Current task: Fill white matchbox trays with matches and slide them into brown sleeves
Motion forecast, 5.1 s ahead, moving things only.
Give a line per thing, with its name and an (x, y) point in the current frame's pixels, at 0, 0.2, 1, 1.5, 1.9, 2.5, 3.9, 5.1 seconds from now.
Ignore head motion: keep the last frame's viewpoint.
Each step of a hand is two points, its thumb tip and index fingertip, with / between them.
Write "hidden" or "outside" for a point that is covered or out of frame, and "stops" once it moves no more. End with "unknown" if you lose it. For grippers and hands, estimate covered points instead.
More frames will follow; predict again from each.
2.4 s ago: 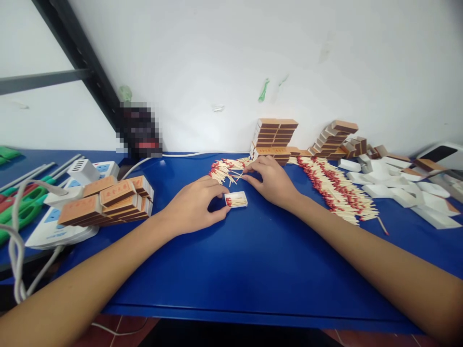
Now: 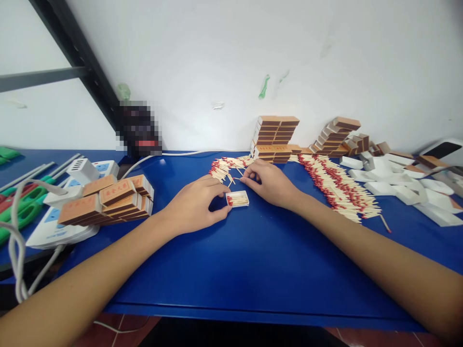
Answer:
right hand: (242, 179)/(247, 181) (243, 176)/(247, 180) (248, 180)/(251, 183) (236, 181)/(235, 185) (245, 179)/(237, 186) (246, 178)/(249, 183) stops

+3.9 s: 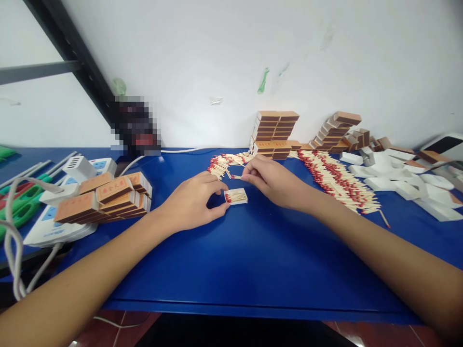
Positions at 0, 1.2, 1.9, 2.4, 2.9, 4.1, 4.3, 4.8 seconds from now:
red-tipped match: (237, 177) (236, 176) (233, 194) hidden hidden hidden hidden hidden
red-tipped match: hidden hidden (238, 173) (239, 172) (238, 172) (240, 175) (242, 177) (232, 192)
right hand: (243, 176)/(246, 180) (241, 177)/(246, 179) (239, 193)/(243, 195) (244, 172)/(247, 173) (244, 169)/(238, 167) (244, 173)/(246, 177) (246, 174)/(248, 179) (238, 191)/(239, 198)

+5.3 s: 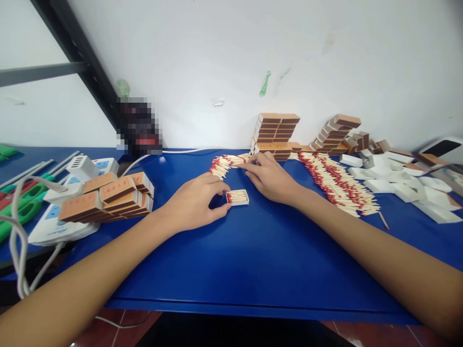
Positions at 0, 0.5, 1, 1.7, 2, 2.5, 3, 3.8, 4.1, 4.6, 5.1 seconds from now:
red-tipped match: (238, 167) (239, 176) (234, 192) hidden hidden hidden hidden hidden hidden hidden hidden
red-tipped match: hidden hidden hidden hidden (236, 168) (240, 178) (233, 191) hidden hidden hidden hidden
right hand: (247, 172)/(237, 167) (247, 175)/(249, 178) (238, 192)/(242, 195) (245, 172)/(238, 173) (244, 173)/(235, 171) (245, 176)/(248, 179) (241, 188)/(240, 193) (244, 174)/(243, 174) (244, 175)/(246, 177) (242, 177)/(244, 178) (245, 177)/(247, 181)

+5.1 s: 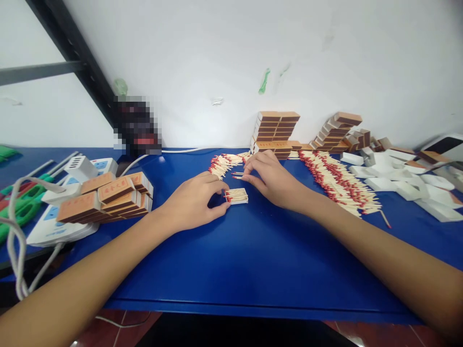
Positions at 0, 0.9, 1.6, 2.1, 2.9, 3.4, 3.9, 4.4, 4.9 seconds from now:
left hand: (227, 202)/(229, 196) (227, 195)/(220, 199) (221, 198)/(221, 203) (224, 192)/(225, 194) (224, 192)/(222, 195) (228, 194)/(226, 197) (226, 195)/(227, 194) (229, 196)/(228, 195) (230, 197)/(229, 197)
right hand: (244, 176)/(247, 180) (245, 194)/(250, 199) (246, 194)/(250, 199) (245, 191)/(242, 191) (243, 194)/(243, 198) (241, 195)/(237, 197) (242, 196)/(238, 200) (241, 197)/(232, 198) (242, 194)/(234, 198)

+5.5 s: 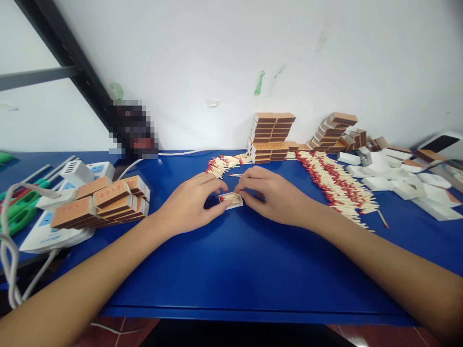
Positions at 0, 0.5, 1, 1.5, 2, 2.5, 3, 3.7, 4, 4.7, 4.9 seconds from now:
white matchbox tray: (231, 200) (231, 201) (232, 199) (230, 196) (225, 185) (226, 186) (223, 184) (221, 192) (224, 192) (218, 187) (215, 191)
brown matchbox sleeve: hidden (302, 147) (303, 146) (303, 135) (245, 178) (243, 181) (235, 182) (232, 191) (236, 191) (229, 185) (229, 186)
left hand: (228, 203)/(227, 195) (229, 209)/(226, 199) (228, 207)/(225, 197) (227, 203)/(224, 195) (223, 194)/(219, 187) (223, 194)/(220, 184) (228, 196)/(223, 180) (231, 203)/(228, 178) (234, 205)/(226, 191) (227, 195)/(224, 178) (227, 196)/(227, 180)
right hand: (243, 193)/(235, 197) (319, 140)/(317, 138) (308, 136)/(310, 145) (308, 132)/(310, 142) (246, 176)/(258, 185) (244, 181)/(257, 189) (243, 176)/(245, 173) (232, 200)/(231, 187) (238, 201)/(235, 190) (234, 189)/(241, 186) (231, 190)/(236, 193)

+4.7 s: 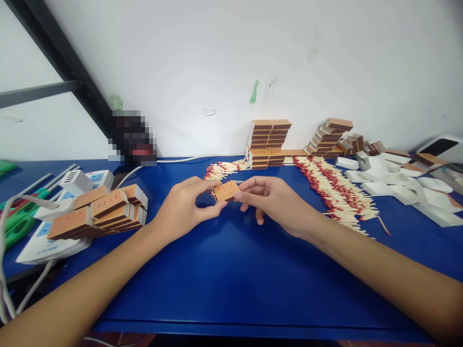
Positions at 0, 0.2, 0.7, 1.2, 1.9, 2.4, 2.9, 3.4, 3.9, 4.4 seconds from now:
brown matchbox sleeve: (226, 192) (226, 193) (232, 187) (232, 186) (229, 195) (233, 193) (230, 195) (262, 147) stops
left hand: (223, 202)/(221, 185) (224, 203)/(224, 187) (224, 190)/(222, 188) (226, 193)/(222, 185) (227, 194)/(222, 182) (231, 200)/(226, 197) (229, 201)/(228, 195) (224, 203)/(226, 192) (224, 208)/(229, 200) (224, 208)/(227, 201)
right hand: (230, 196)/(238, 193) (227, 198)/(233, 200) (237, 184)/(240, 193) (240, 181)/(238, 172) (224, 209)/(211, 193) (239, 199)/(232, 190) (236, 207)/(231, 192) (264, 153)/(264, 144) (266, 153)/(256, 151) (269, 156)/(256, 150)

